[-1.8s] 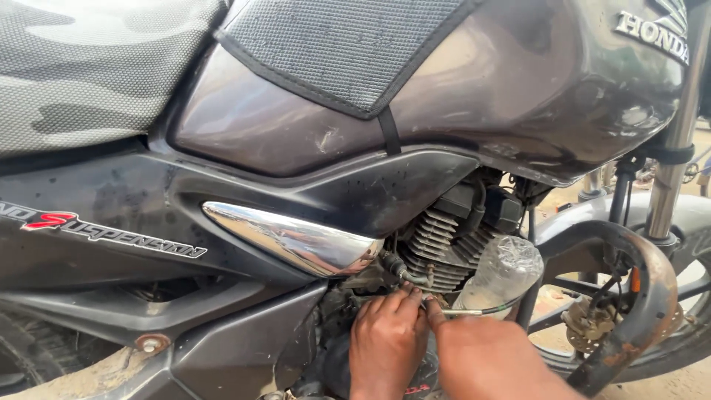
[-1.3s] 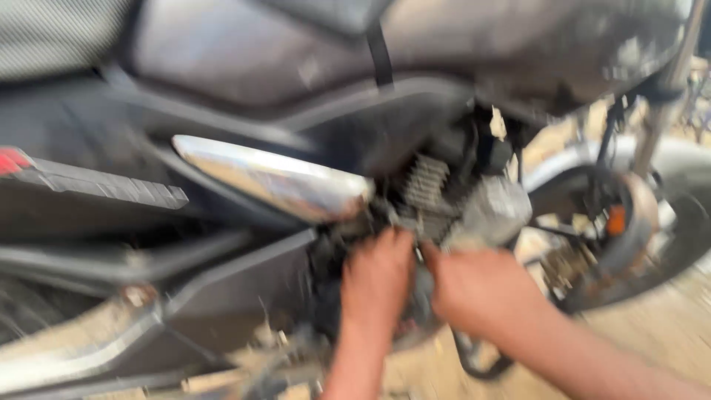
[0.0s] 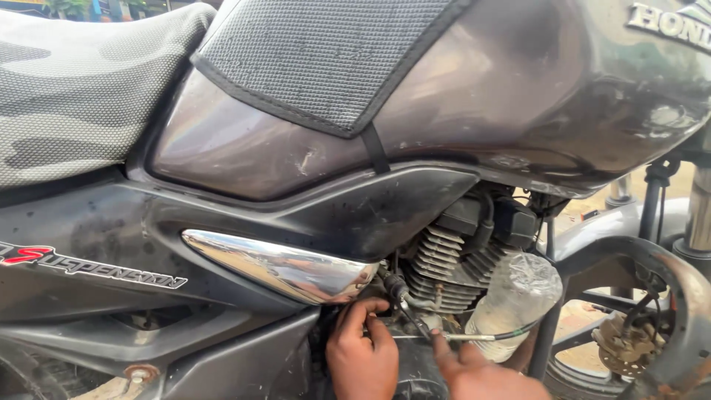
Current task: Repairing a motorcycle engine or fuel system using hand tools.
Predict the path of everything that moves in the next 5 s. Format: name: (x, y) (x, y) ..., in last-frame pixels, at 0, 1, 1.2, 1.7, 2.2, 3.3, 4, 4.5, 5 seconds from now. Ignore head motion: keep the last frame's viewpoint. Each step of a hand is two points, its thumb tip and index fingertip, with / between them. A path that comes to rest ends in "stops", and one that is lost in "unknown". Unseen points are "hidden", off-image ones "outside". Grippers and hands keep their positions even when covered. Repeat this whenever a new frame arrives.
silver ring spanner: (420, 323) (408, 327) (406, 325) (421, 323) (423, 323) (451, 314) (438, 306) (442, 308) (448, 320)
left hand: (371, 315)/(381, 302) (373, 311)/(382, 301) (375, 311)/(384, 302) (383, 313)/(393, 305) (381, 313)/(391, 305) (383, 308)/(388, 296) (390, 314)/(394, 312) (427, 341)/(408, 296) (420, 325)/(412, 325)
right hand: (464, 378)/(442, 337) outside/(421, 330) (428, 390)/(421, 338) (463, 384)/(436, 337) (462, 387)/(441, 354) (478, 322)/(464, 309) (494, 339)/(447, 295) (489, 345)/(484, 325) (485, 346)/(472, 317)

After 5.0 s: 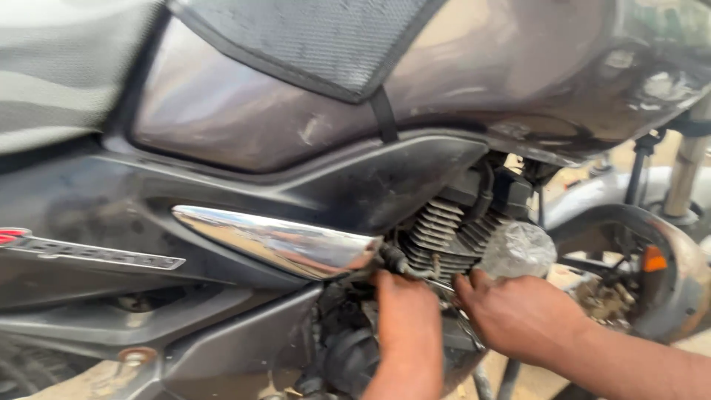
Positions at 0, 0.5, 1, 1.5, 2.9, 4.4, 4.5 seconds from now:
silver ring spanner: (443, 288) (446, 279) (433, 285) (420, 291) hidden (475, 284) (475, 285)
left hand: (414, 295)/(406, 294) (416, 287)/(415, 294) (419, 298)/(414, 296) (401, 307)/(396, 279) (408, 296)/(411, 271) stops
right hand: (481, 311)/(467, 283) (460, 298)/(473, 284) (479, 295)/(465, 266) (447, 315)/(430, 295) (482, 316)/(442, 266) (561, 315)/(540, 292) (562, 313)/(543, 296)

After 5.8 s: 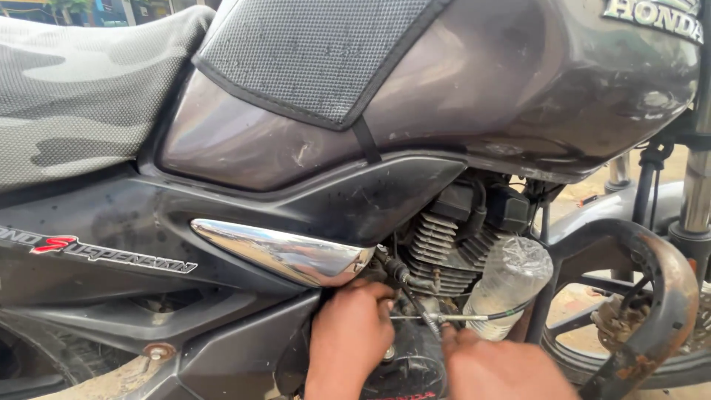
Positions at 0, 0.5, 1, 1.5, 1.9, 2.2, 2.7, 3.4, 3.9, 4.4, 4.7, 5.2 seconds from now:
silver ring spanner: (427, 318) (452, 306) (475, 322) (462, 311) (431, 313) (441, 306) (449, 302) (435, 296) (432, 294) (434, 285) stops
left hand: (391, 306)/(396, 293) (391, 304)/(385, 271) (390, 301)/(383, 266) (394, 297)/(388, 265) (415, 281)/(399, 267) (406, 281)/(396, 280) (406, 283)/(391, 282) (387, 298)/(389, 266) (393, 296)/(389, 260) (400, 293)/(392, 256) (413, 286)/(393, 257) (409, 290)/(389, 267)
right hand: (465, 372)/(458, 328) (532, 354)/(484, 304) (511, 356)/(490, 326) (501, 360)/(475, 318) (464, 367)/(452, 320) (492, 367)/(469, 311) (520, 359)/(472, 304) (494, 334)/(457, 303) (496, 341)/(453, 293) (510, 333)/(458, 280) (496, 319)/(472, 286) (472, 306)/(472, 291)

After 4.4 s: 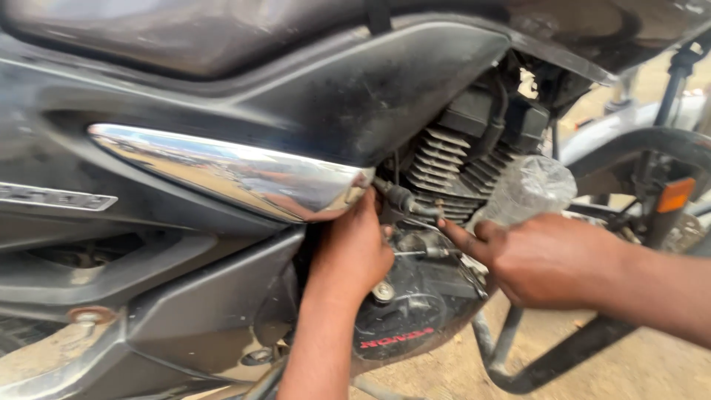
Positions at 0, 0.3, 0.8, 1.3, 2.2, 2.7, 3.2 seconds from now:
silver ring spanner: (423, 224) (419, 223) (420, 225) (426, 240) (414, 239) (445, 237) (481, 230)
left hand: (383, 237)/(372, 194) (398, 227)/(373, 196) (393, 232)/(369, 208) (370, 231)/(366, 204) (366, 230)/(362, 208) (367, 235)/(363, 209) (375, 237)/(376, 213)
right hand: (511, 271)/(449, 217) (494, 256)/(465, 222) (464, 244)/(464, 228) (461, 262)/(451, 248) (464, 287)/(433, 246) (517, 268)/(494, 243) (564, 251)/(560, 236)

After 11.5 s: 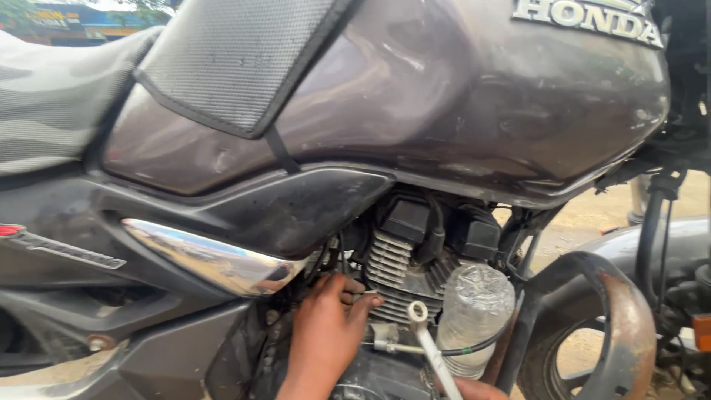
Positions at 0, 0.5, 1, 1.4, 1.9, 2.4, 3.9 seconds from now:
left hand: (375, 299)/(358, 291) (338, 310)/(353, 302) (351, 306)/(365, 294) (349, 304)/(367, 291) (347, 310)/(365, 293) (351, 291)/(367, 278) (352, 303)/(358, 299)

